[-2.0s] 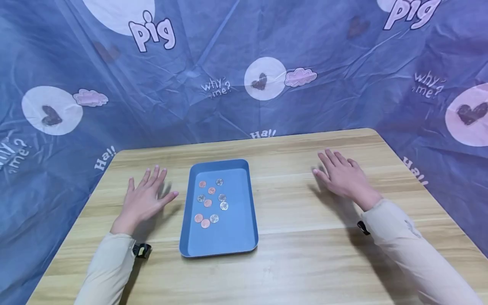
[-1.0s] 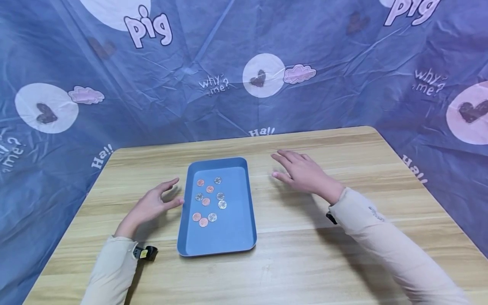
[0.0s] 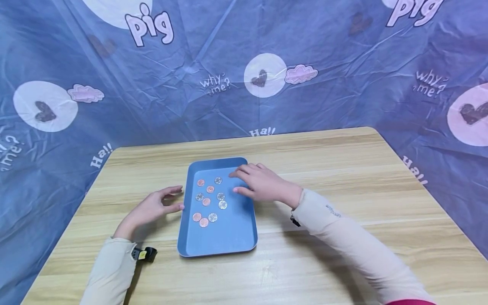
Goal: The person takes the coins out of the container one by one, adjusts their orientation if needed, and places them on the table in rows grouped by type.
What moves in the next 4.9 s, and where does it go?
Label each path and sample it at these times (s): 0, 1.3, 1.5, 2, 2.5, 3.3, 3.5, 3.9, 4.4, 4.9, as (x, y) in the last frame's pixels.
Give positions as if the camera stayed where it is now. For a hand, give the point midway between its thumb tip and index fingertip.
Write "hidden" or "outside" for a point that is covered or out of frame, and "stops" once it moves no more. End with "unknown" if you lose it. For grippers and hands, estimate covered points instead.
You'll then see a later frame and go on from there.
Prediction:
silver coin: (223, 204) (223, 204) (222, 205) (222, 205) (223, 205) (225, 206) (225, 205) (226, 202) (236, 186) (255, 174)
right hand: (235, 184) (224, 206) (225, 207) (225, 207) (226, 208) (228, 209) (229, 208) (229, 206) (240, 189) (260, 176)

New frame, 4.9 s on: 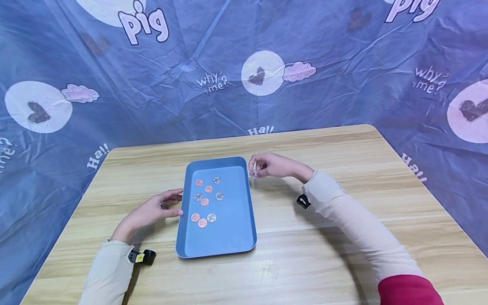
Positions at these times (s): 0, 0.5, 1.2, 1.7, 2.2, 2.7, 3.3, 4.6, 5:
silver coin: (253, 174) (264, 172) (270, 173) stops
right hand: (258, 175) (271, 173) (275, 175) (275, 176) (274, 175) (267, 167) (243, 173) (222, 197) (223, 199)

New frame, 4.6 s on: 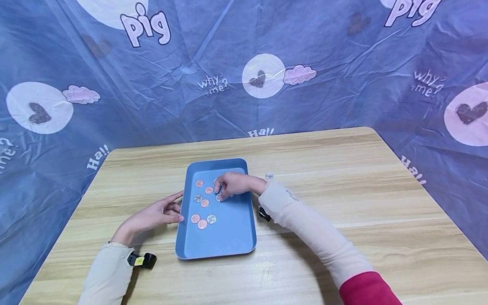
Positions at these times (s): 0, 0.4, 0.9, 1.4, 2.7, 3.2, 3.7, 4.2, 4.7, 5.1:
silver coin: (219, 198) (219, 198) (220, 198) (220, 197) (219, 196) (226, 184) (244, 172) (257, 168) (268, 171) (272, 174)
right hand: (222, 199) (223, 200) (223, 201) (225, 201) (224, 198) (231, 186) (249, 173) (264, 169) (275, 173) (279, 175)

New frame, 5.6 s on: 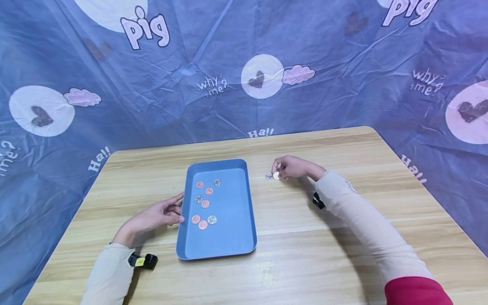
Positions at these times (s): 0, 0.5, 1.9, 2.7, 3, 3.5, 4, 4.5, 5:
right hand: (283, 177) (284, 177) (270, 164) (230, 175) (212, 189) (202, 212) (205, 222) (211, 225) (214, 225)

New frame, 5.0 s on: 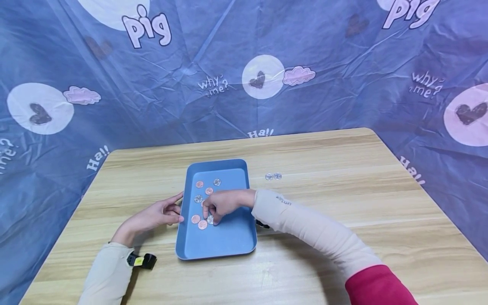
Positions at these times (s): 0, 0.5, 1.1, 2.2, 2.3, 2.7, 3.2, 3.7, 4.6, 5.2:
silver coin: (210, 219) (210, 219) (211, 219) (215, 216) (216, 214) (219, 204) (235, 188) (254, 177) (281, 170) (286, 174)
right hand: (214, 225) (214, 224) (215, 223) (217, 219) (218, 217) (223, 207) (240, 189) (258, 178) (287, 171) (291, 178)

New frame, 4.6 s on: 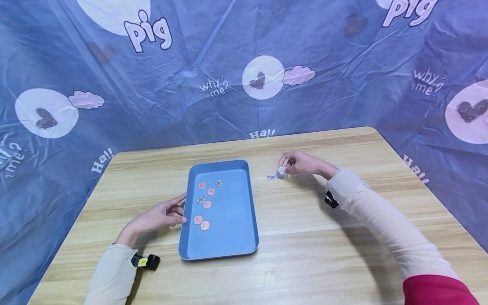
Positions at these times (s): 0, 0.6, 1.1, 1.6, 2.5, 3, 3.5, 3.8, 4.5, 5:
right hand: (288, 171) (292, 177) (293, 178) (293, 177) (295, 166) (279, 172) (254, 179) (239, 184) (212, 178) (201, 177)

